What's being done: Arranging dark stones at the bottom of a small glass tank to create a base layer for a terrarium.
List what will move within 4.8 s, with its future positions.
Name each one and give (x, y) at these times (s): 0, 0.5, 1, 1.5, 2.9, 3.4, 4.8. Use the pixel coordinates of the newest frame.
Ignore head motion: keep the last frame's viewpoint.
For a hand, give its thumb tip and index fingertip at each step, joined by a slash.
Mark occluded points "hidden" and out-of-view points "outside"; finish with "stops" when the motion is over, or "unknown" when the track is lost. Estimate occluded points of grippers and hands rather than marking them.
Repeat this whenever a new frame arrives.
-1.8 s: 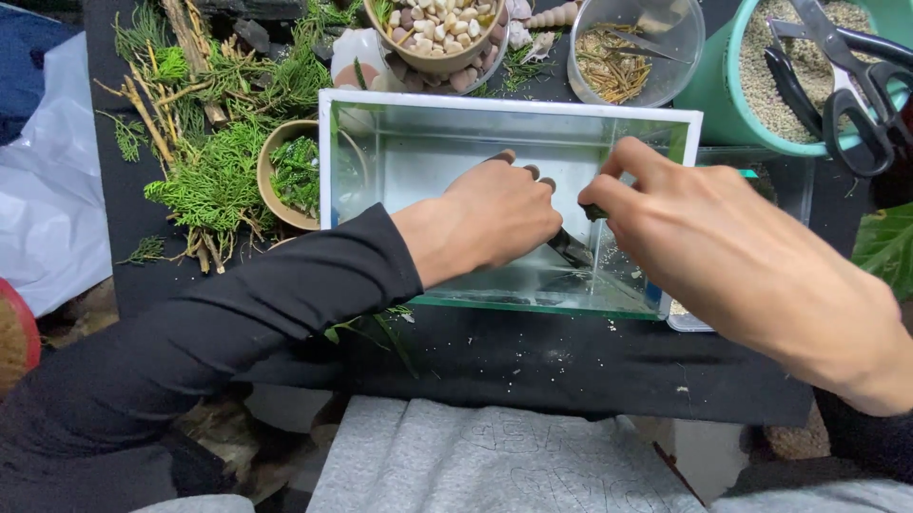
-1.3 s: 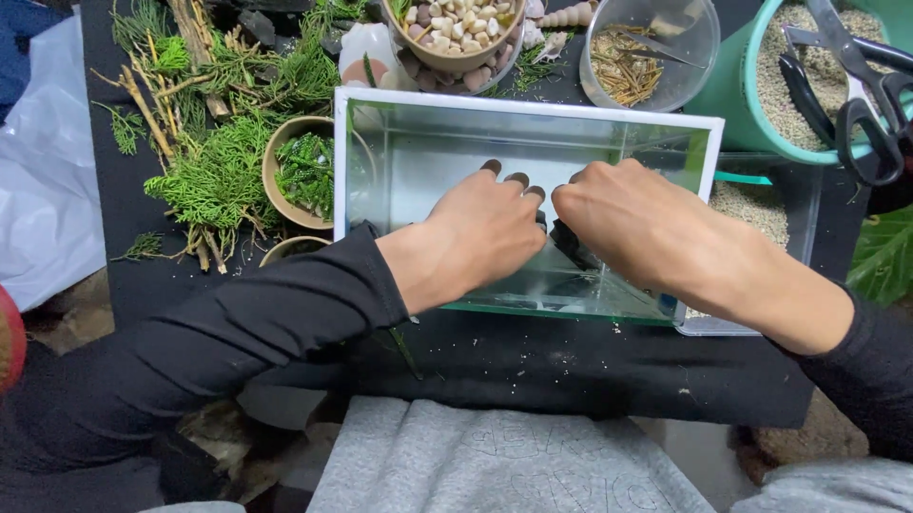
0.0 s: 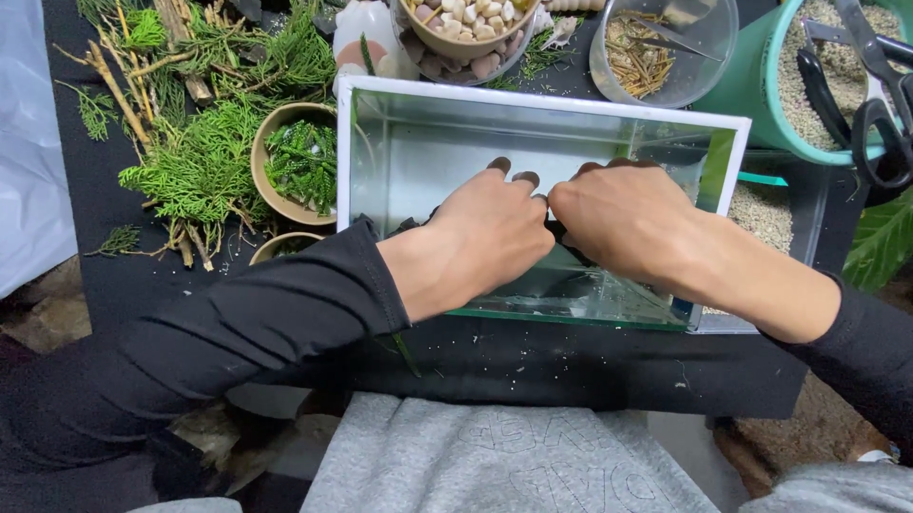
right hand: (586, 225)/(580, 220) (580, 230)/(575, 221) (577, 222)/(586, 228) (576, 222)/(588, 232) (565, 237)/(579, 235) (560, 235)/(577, 239) (578, 233)/(569, 222)

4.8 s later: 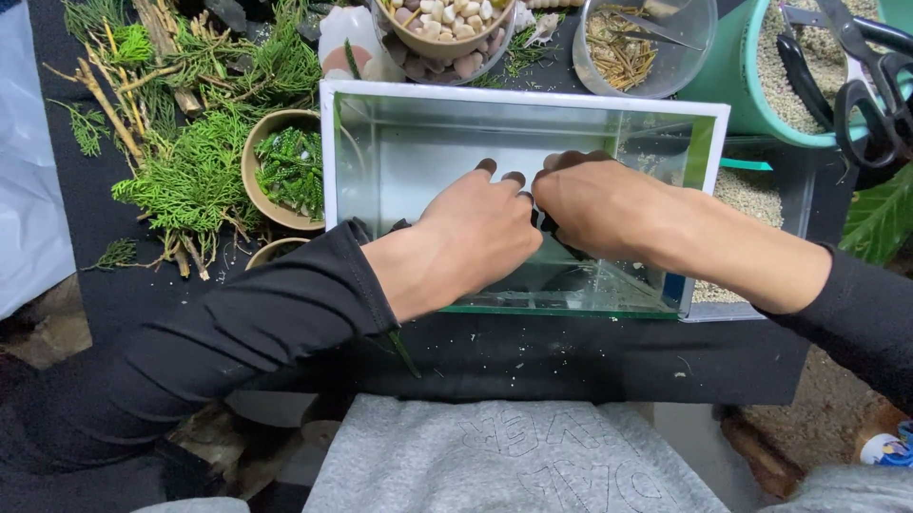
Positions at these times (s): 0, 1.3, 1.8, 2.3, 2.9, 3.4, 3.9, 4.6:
left hand: (488, 240)/(503, 229) (487, 239)/(498, 234) (486, 241)/(496, 237) (451, 202)/(467, 200) (419, 222)/(427, 226) (422, 222)/(435, 223) (419, 227)/(438, 226) (419, 231)/(436, 225)
right hand: (567, 227)/(558, 216) (551, 216)/(545, 204) (562, 214)/(550, 190) (562, 206)/(555, 187) (514, 230)/(500, 196) (512, 219)/(493, 192) (517, 219)/(500, 197) (547, 231)/(519, 188)

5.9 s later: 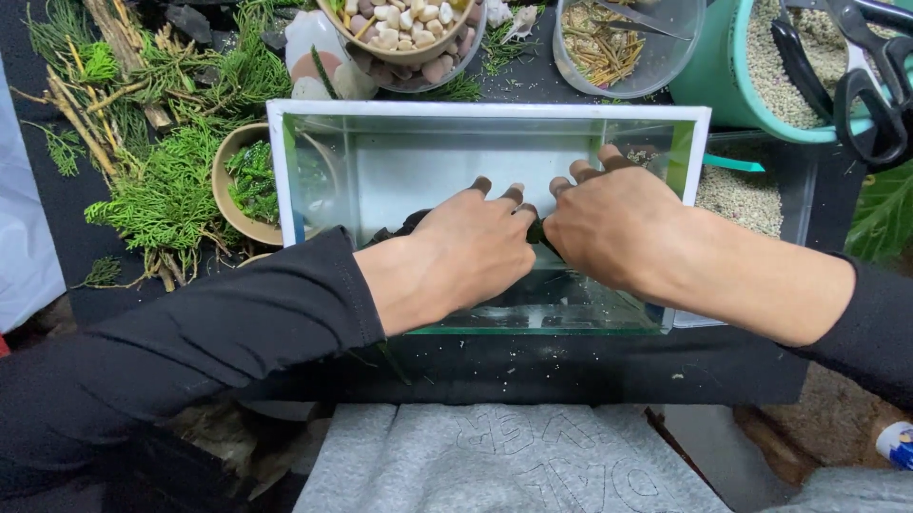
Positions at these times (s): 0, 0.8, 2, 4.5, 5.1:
left hand: (487, 253)/(506, 252) (484, 253)/(506, 251) (477, 255)/(491, 250) (260, 172)/(240, 136) (199, 144)/(222, 125)
right hand: (591, 234)/(588, 237) (571, 217)/(575, 221) (551, 224)/(564, 215) outside outside

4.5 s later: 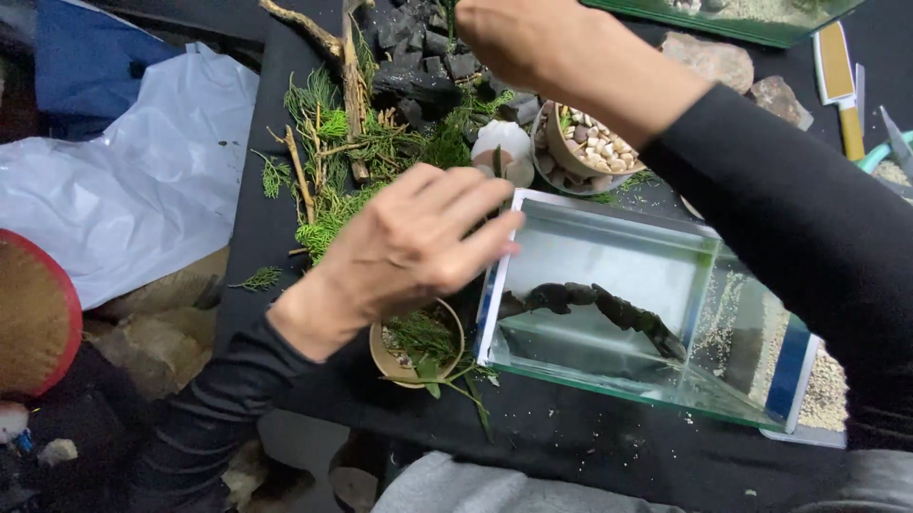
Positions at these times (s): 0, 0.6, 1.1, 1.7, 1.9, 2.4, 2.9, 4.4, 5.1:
small dark stone: hidden hidden (545, 96) (736, 296) (753, 310) (744, 319) hidden hidden hidden
left hand: (517, 236)/(518, 210) (457, 205)/(485, 197) (523, 209)/(521, 194) (750, 312)/(715, 265) (749, 311)/(713, 288) (682, 309)/(659, 302) (633, 340)/(649, 329) (594, 330)/(625, 327) (594, 328)/(623, 323)
right hand: (486, 22)/(509, 52) (458, 19)/(478, 46) (588, 108)/(571, 118) (756, 321)/(737, 276) (775, 341)/(751, 292) (746, 338)/(744, 318) (759, 336)/(715, 346) (678, 328)/(666, 333) (672, 325)/(659, 326)

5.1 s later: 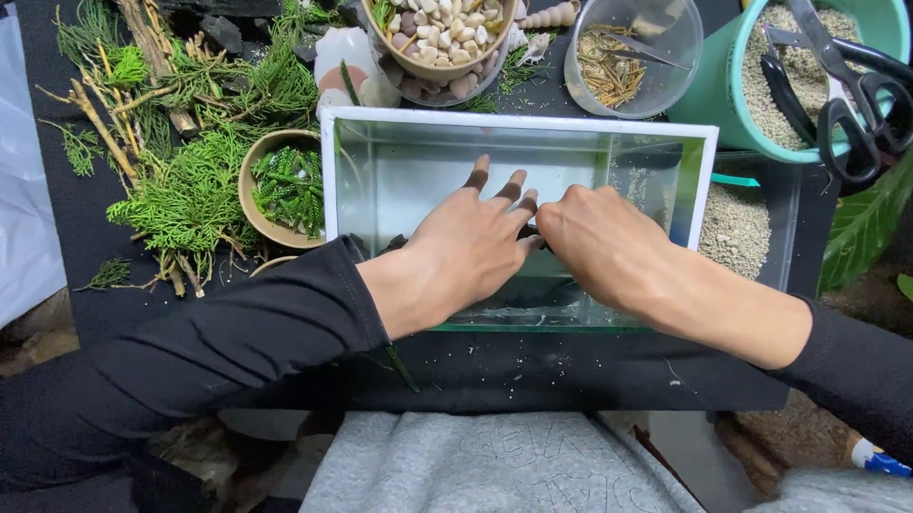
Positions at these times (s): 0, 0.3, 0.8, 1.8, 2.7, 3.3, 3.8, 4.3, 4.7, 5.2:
left hand: (492, 255)/(526, 244) (492, 255)/(526, 245) (489, 257)/(527, 245) (509, 258)/(543, 246) (504, 259)/(546, 254) (506, 258)/(540, 253) (503, 247)/(530, 243) (501, 240)/(524, 231) (455, 225)/(479, 223) (442, 238)/(451, 240)
right hand: (574, 236)/(563, 240) (576, 231)/(565, 238) (578, 228)/(572, 239) (561, 236)/(569, 233) (604, 277)/(611, 276) (606, 268)/(617, 271) (613, 252)/(607, 258) (610, 252)/(599, 256) (591, 233)/(568, 233) (533, 237)/(530, 223)

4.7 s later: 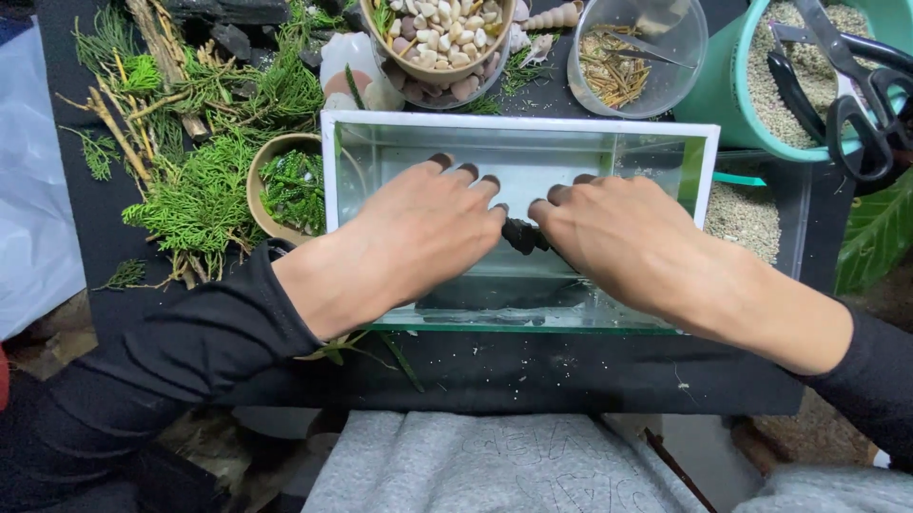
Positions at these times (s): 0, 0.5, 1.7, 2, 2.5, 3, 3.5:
left hand: (457, 223)/(481, 222) (445, 237)/(454, 239) (440, 247)/(449, 245) (442, 246)/(452, 245) (435, 238)/(451, 237) (427, 243)/(447, 238) (431, 245)/(449, 238)
right hand: (594, 231)/(571, 231) (537, 236)/(534, 221) (533, 228)/(521, 219) (529, 236)/(522, 221) (543, 236)/(542, 217) (543, 242)/(533, 222) (536, 240)/(526, 215)

